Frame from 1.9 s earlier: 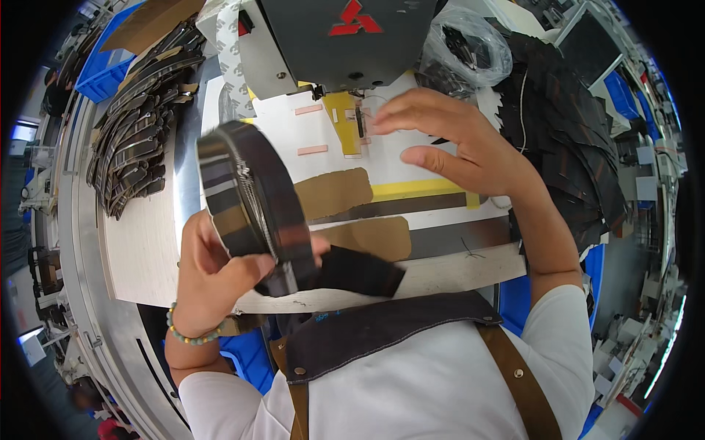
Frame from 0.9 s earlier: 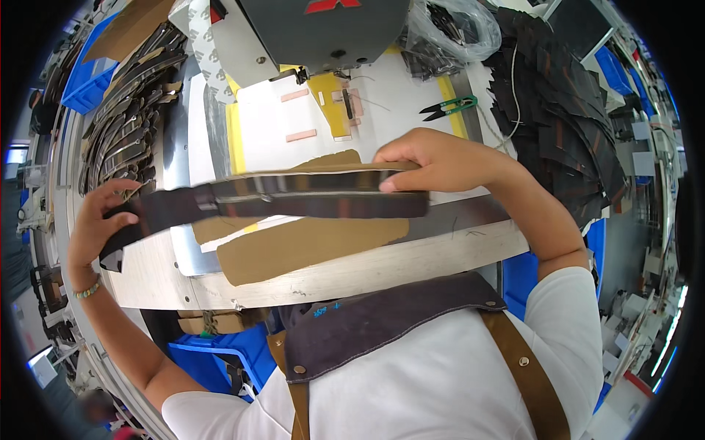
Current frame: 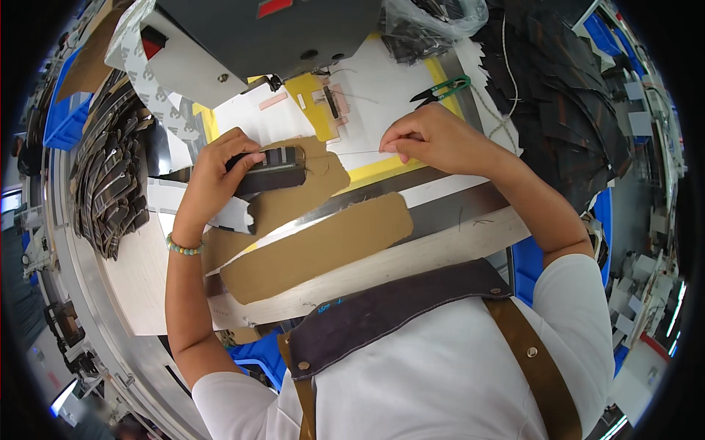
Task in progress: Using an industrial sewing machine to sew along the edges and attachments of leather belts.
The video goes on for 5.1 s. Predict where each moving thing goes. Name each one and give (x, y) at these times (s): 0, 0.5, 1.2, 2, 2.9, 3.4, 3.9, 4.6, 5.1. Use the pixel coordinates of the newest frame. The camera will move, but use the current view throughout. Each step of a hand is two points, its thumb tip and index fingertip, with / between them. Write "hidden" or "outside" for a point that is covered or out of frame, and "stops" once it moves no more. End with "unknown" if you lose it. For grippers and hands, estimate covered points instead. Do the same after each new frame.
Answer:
dark striped leather zipper strap: (262, 176) (264, 140) (264, 144) (268, 143) (276, 138) (266, 134) (272, 133) (273, 134) (278, 131)
left hand: (260, 158)/(255, 153) (279, 113)/(271, 111) (268, 123)/(260, 119) (270, 126)/(260, 123) (269, 132)/(260, 118) (248, 123)/(246, 120) (268, 116)/(261, 115) (261, 124)/(258, 119) (264, 124)/(263, 112)
right hand: (393, 148)/(388, 152) (411, 69)/(404, 67) (374, 115)/(360, 107) (358, 139)/(335, 117) (355, 140)/(334, 107) (356, 132)/(342, 109) (363, 127)/(344, 110) (361, 141)/(337, 115) (360, 136)/(339, 112)

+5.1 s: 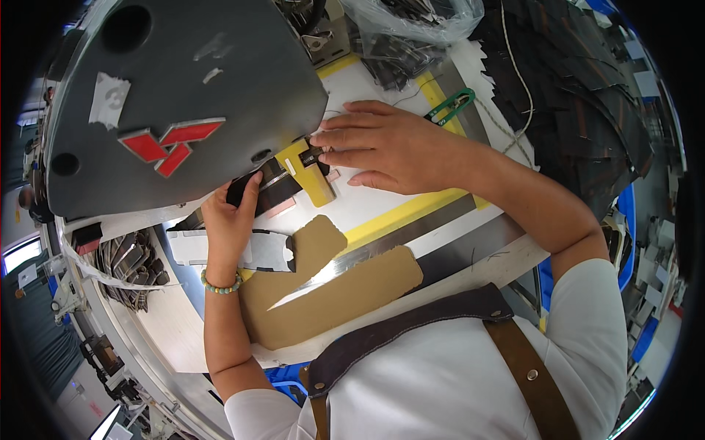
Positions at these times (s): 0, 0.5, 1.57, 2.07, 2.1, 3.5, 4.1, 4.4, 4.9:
dark striped leather zipper strap: (270, 189) (211, 220) stops
left hand: (255, 179)/(251, 167) (290, 222)/(285, 183) (288, 216)/(279, 182) (290, 216)/(286, 183) (290, 217)/(286, 183) (292, 220)/(285, 183) stops
right hand: (357, 181)/(329, 159) (360, 185)/(335, 169) (358, 160)/(336, 143) (355, 175)/(332, 162) (356, 175)/(333, 162) (352, 181)/(329, 162) (355, 179)/(326, 161) (351, 177)/(328, 159) (353, 175)/(329, 156)

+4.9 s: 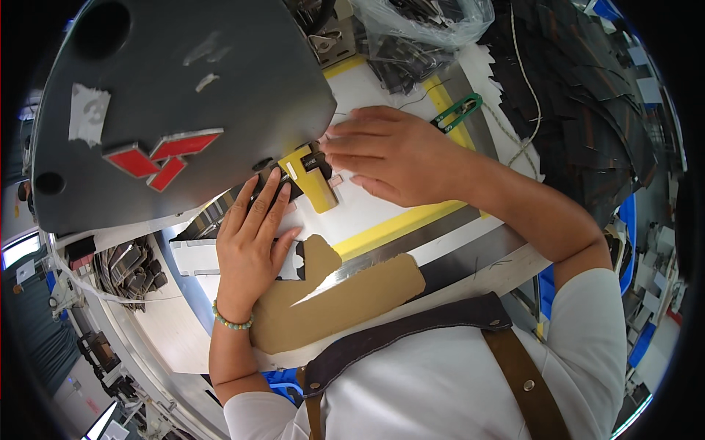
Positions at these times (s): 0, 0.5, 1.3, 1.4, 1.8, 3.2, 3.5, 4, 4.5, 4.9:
dark striped leather zipper strap: (207, 221) (216, 238) stops
small dark leather tab: hidden hidden hidden hidden outside (336, 203) (340, 200) (344, 175) (314, 146) (313, 145)
left hand: (295, 229)/(287, 186) (274, 240)/(274, 203) outside outside/(447, 433) (379, 321)/(404, 284) (329, 219)/(323, 198) (328, 204)/(332, 202) (298, 201)/(311, 197) (315, 204)/(308, 163) (315, 206)/(308, 164)
right hand: (357, 179)/(333, 159) (367, 139)/(354, 117) (417, 4)/(414, 0) (421, 3)/outside outside (349, 202)/(339, 188) (355, 204)/(343, 185) (354, 168)/(354, 166) (325, 141)/(334, 140) (326, 143)/(335, 141)

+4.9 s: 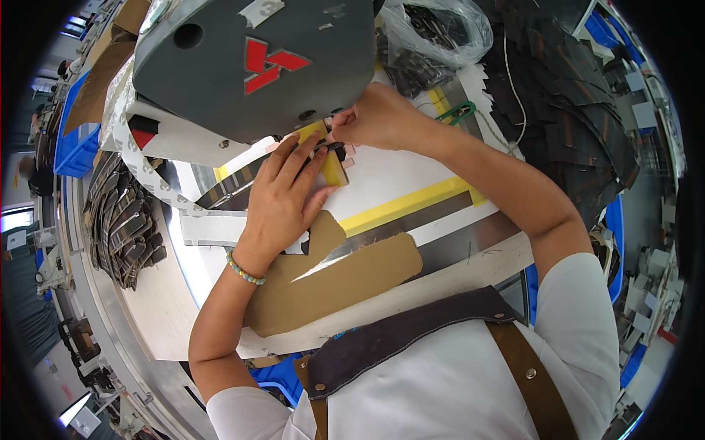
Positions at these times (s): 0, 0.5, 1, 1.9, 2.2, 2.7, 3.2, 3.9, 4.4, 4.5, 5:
dark striped leather zipper strap: (229, 191) (229, 191) (229, 191) (229, 179) (231, 177) (230, 177) (242, 186) (242, 186) (257, 224) (247, 224) (227, 197)
left hand: (325, 190)/(324, 149) (335, 191)/(325, 150) (333, 192)/(324, 151) (332, 167)/(321, 128) (333, 166)/(326, 124) (330, 166)/(320, 127) (322, 194)/(319, 156) outside (261, 244)/(258, 207) (249, 238)/(239, 204) (230, 218)/(211, 214)
right hand: (340, 135)/(347, 135) (360, 162)/(345, 147) (364, 167)/(346, 149) (364, 135)/(350, 104) (365, 135)/(352, 105) (364, 132)/(351, 103) (384, 152)/(368, 122) (443, 121)/(433, 104) (307, 228)/(300, 215) (312, 225)/(307, 218) (379, 203)/(378, 197)

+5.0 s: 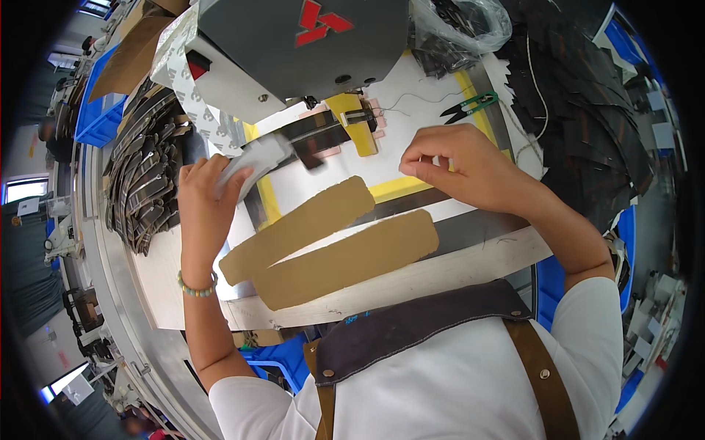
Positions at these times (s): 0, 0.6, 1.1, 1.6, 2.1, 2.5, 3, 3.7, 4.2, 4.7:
dark striped leather zipper strap: (256, 157) (380, 187) (391, 158) (394, 152) (396, 149) (397, 154) (390, 157) stops
left hand: (255, 180)/(237, 173) (358, 212)/(364, 185) (387, 172)/(369, 125) (388, 167)/(372, 123) (390, 172)/(374, 120) (388, 173)/(372, 120) (370, 174)/(366, 122) (376, 166)/(366, 112) (378, 172)/(375, 129) (380, 171)/(374, 129)
right hand: (406, 173)/(404, 170) (421, 124)/(425, 130) (389, 103)/(398, 103) (392, 99)/(401, 102) (397, 91)/(400, 91) (418, 127)/(386, 128) (413, 126)/(380, 132) (406, 133)/(396, 123) (400, 112)/(388, 90) (396, 108)/(394, 87)

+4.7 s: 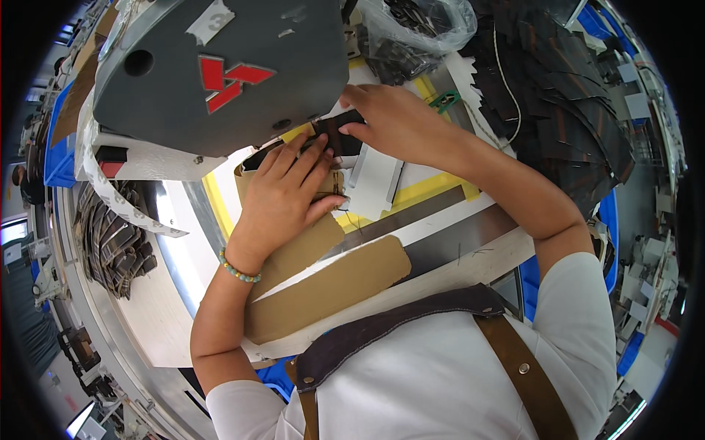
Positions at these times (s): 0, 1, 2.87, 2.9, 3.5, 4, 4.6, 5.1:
dark striped leather zipper strap: (349, 181) (348, 180) (342, 187) (342, 187) (339, 179) (328, 158) (329, 159) (340, 187)
left hand: (340, 200)/(329, 156) (337, 193)/(329, 151) (311, 193)/(302, 148) (309, 193)/(302, 148) (307, 187)/(301, 142) (307, 167)/(293, 130) (301, 170)/(293, 130) (310, 194)/(306, 153)
right hand: (351, 127)/(346, 104) (342, 116)/(338, 108) (365, 143)/(339, 150) (365, 142)/(339, 150) (361, 134)/(331, 142) (354, 115)/(324, 123) (365, 115)/(338, 112) (368, 114)/(343, 97)

